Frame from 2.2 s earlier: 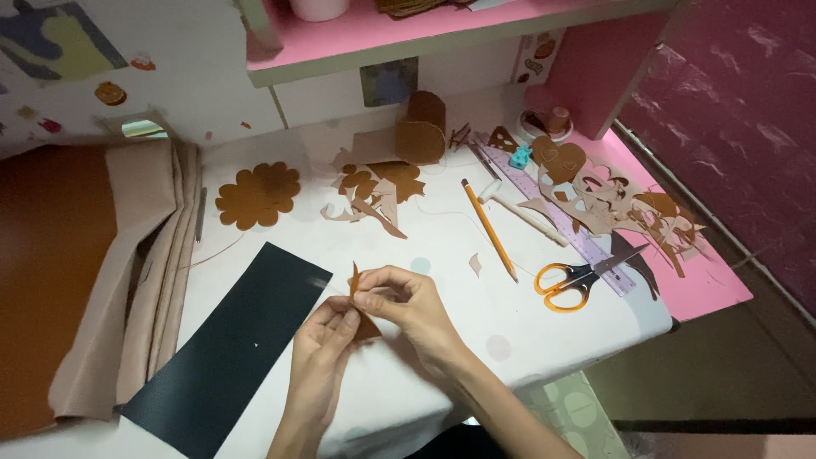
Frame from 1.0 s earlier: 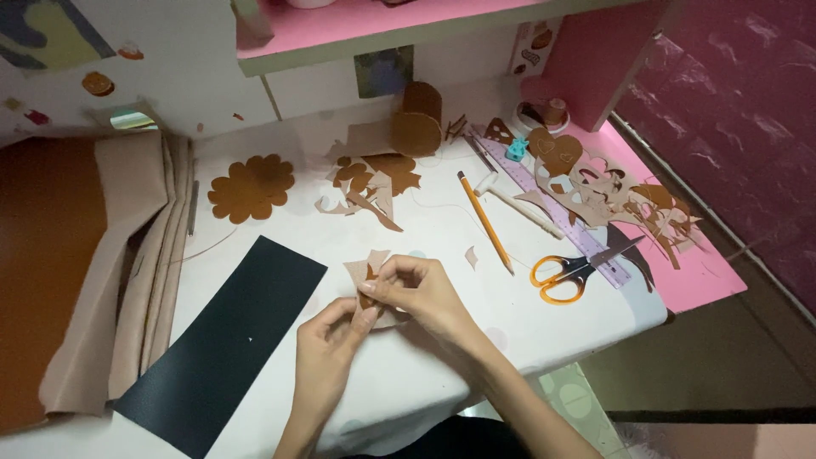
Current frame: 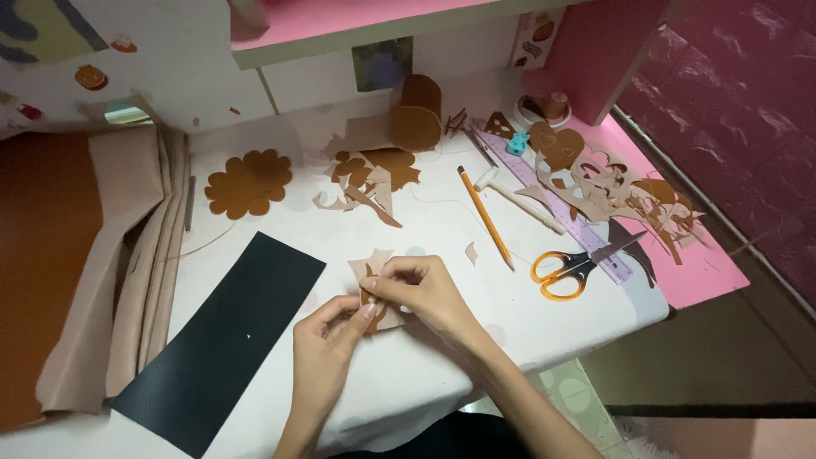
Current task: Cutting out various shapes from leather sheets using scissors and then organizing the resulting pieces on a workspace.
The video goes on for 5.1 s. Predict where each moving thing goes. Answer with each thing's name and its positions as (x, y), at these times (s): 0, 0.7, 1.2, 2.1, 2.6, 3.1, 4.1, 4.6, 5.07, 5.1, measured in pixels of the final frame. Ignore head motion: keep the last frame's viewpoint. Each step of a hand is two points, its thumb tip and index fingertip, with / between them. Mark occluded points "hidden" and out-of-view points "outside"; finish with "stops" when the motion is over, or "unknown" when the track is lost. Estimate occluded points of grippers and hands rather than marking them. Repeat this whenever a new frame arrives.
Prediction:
brown antler-shaped leather cutout: (370, 293) (373, 290) (378, 288) (381, 292) (379, 291) (377, 291) (303, 299) (362, 315) (352, 311) (351, 311)
beige-backed leather offcut with curved edges: (381, 295) (385, 291) (389, 291) (391, 295) (384, 288) (386, 294) (361, 348) (351, 301) (347, 308) (346, 308)
left hand: (373, 307)/(379, 307) (377, 311)/(380, 306) (380, 312)/(383, 310) (374, 315)/(379, 310) (383, 320)/(380, 306) (382, 312)/(364, 287) (312, 313)/(320, 301) (359, 328)/(340, 311) (350, 321)/(332, 318) (349, 323)/(332, 318)
right hand: (363, 283)/(375, 302) (365, 273)/(381, 299) (368, 275)/(382, 290) (388, 271)/(391, 249) (396, 334)/(383, 307) (398, 316)/(408, 305) (395, 316)/(385, 330) (353, 267)/(340, 268) (364, 301)/(357, 292) (364, 300)/(356, 294)

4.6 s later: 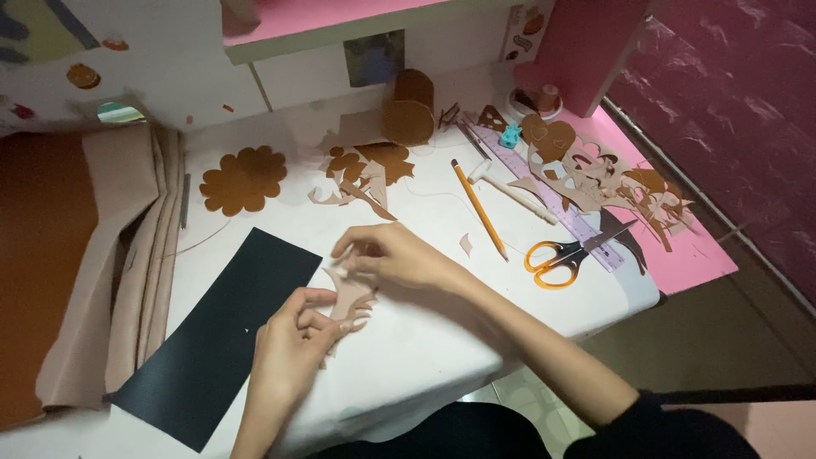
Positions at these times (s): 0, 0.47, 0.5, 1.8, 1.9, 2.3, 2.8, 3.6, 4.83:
brown antler-shaped leather cutout: (358, 310) (348, 306) (348, 306) (338, 312) (338, 314) (338, 318) (336, 318) (337, 317) (293, 308)
beige-backed leather offcut with curved edges: (347, 296) (343, 303) (343, 304) (334, 303) (334, 304) (334, 308) (329, 314) (330, 314) (333, 321)
left hand: (355, 322)/(337, 306) (346, 316)/(329, 314) (346, 317)/(329, 313) (319, 339)/(334, 315) (323, 343)/(335, 314) (323, 349)/(333, 320) (298, 323)/(319, 311) (325, 338)/(313, 324) (292, 324)/(292, 325)
right hand: (349, 263)/(336, 264) (360, 295)/(353, 287) (360, 295)/(352, 289) (378, 306)/(341, 293) (380, 305)/(340, 296) (374, 306)/(343, 296) (381, 305)/(342, 297) (380, 307)/(346, 298) (366, 311)/(340, 294)

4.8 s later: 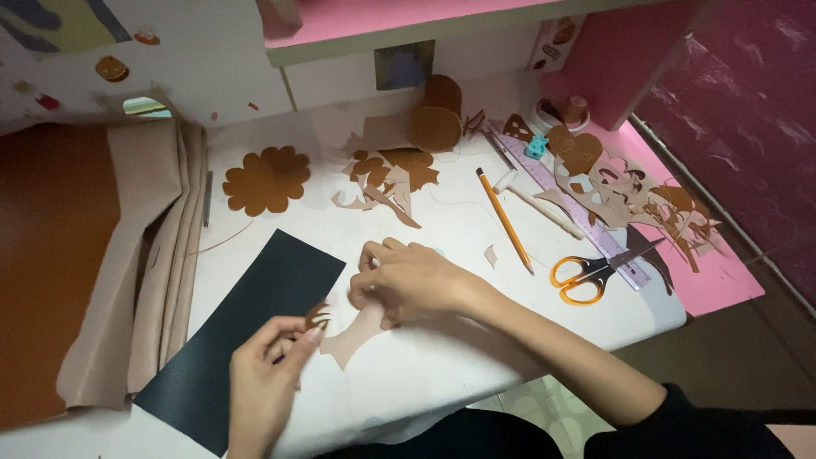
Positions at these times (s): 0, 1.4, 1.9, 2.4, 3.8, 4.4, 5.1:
brown antler-shaped leather cutout: (318, 317) hidden hidden (399, 300) (411, 300) stops
beige-backed leather offcut with curved edges: (356, 331) (679, 219) outside (628, 195) (414, 214) stops
bunch of tangled leather scraps: (376, 185) (376, 185) (376, 185) (376, 185) (371, 187) (410, 216) (415, 238)
right hand: (390, 323)/(365, 305) (621, 262)/(622, 268) outside (590, 221)/(573, 209) (384, 189)/(382, 186) (407, 190)/(403, 190) (421, 203)/(414, 214)

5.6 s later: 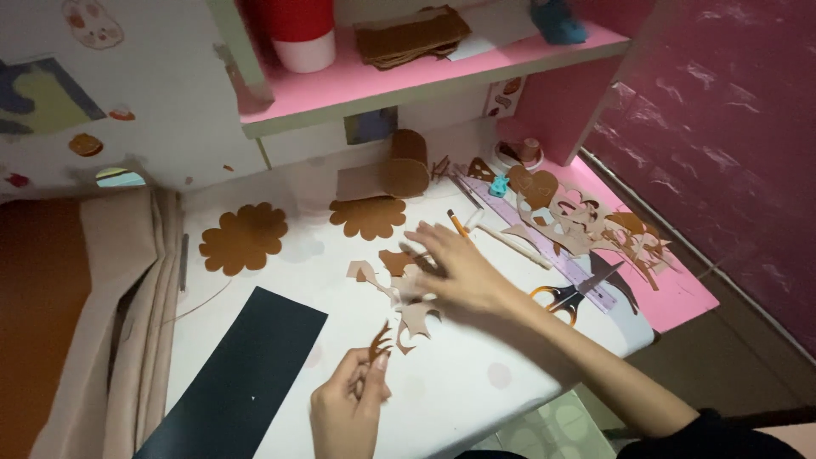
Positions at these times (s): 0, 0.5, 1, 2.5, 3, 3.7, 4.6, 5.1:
brown antler-shaped leather cutout: (379, 342) (380, 343) (372, 341) (332, 208) (331, 205) (329, 198) (460, 285) (374, 216)
beige-backed leather offcut with curved edges: (390, 268) (390, 268) (390, 268) (390, 268) (390, 268) (541, 322) (644, 230) (633, 234)
bunch of tangled leather scraps: (403, 291) (368, 272) (407, 284) (651, 214) (619, 228) (589, 229) stops
left hand: (382, 360)/(386, 362) (381, 360)/(386, 364) (374, 355)/(378, 363) (334, 221)/(339, 220) (330, 223)/(334, 223) (328, 213)/(322, 219) (447, 289)/(447, 294) (375, 226)/(376, 234)
right hand: (412, 280)/(408, 236) (354, 290)/(364, 273) (396, 234)/(411, 261) (676, 157)/(665, 182) (634, 177)/(619, 195) (511, 322)/(515, 305) (620, 246)/(654, 207) (402, 329)/(426, 299)

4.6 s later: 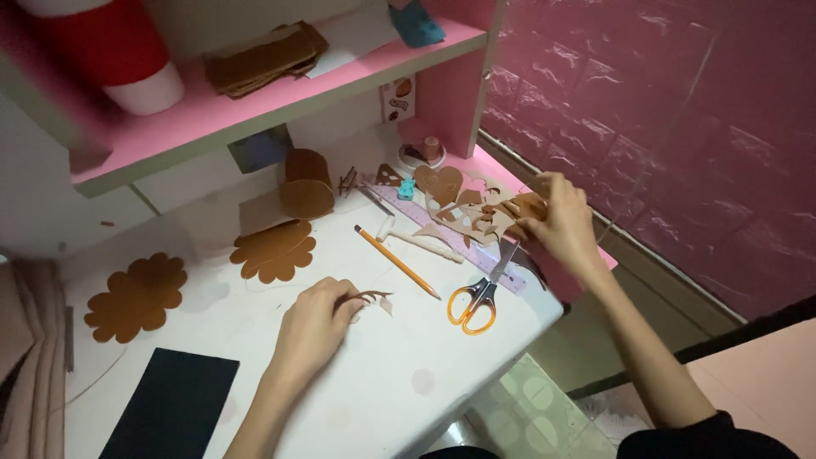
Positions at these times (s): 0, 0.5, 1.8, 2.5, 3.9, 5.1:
brown antler-shaped leather cutout: (366, 297) (263, 246) (270, 316) hidden (258, 341) (258, 341)
curled brown leather strip with stitched round base: (302, 186) (302, 186) (302, 186) (315, 202) (376, 254) (345, 347)
left hand: (358, 302)/(361, 306) (271, 254)/(274, 262) (261, 331)/(266, 319) (252, 259)/(247, 255) (251, 323)/(249, 295) (340, 383)/(339, 386)
right hand: (519, 225)/(540, 184) (314, 355)/(339, 317) (362, 220)/(358, 177) (330, 220)/(306, 152) (412, 238)/(372, 282) (417, 350)/(353, 351)

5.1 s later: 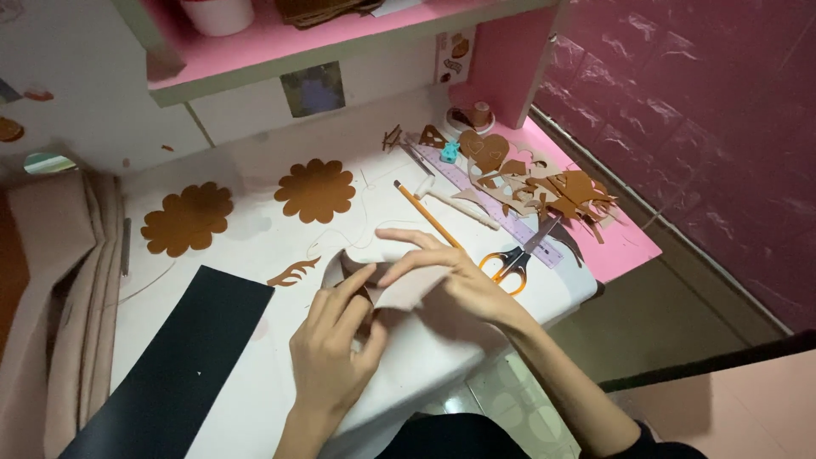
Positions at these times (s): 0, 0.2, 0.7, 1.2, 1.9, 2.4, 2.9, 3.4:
curled brown leather strip with stitched round base: (376, 283) (384, 299) (373, 304) (358, 301) (515, 272) (573, 246) (443, 212) (397, 215)
orange-handled scissors: (515, 260) (515, 260) (515, 260) (515, 260) (501, 263) (494, 264) (427, 315) (305, 364)
left hand: (366, 318)/(366, 320) (351, 333)/(354, 311) (330, 351)/(328, 344) (327, 332)/(347, 314) (451, 228)/(476, 232) (482, 275)/(474, 270) (397, 337)/(383, 327) (279, 415)/(272, 403)
right hand: (452, 284)/(384, 287) (395, 289)/(371, 288) (400, 299)/(372, 270) (345, 346)/(379, 248) (534, 264)/(535, 248) (574, 249)/(582, 242) (449, 233)/(443, 232) (392, 217)/(421, 238)

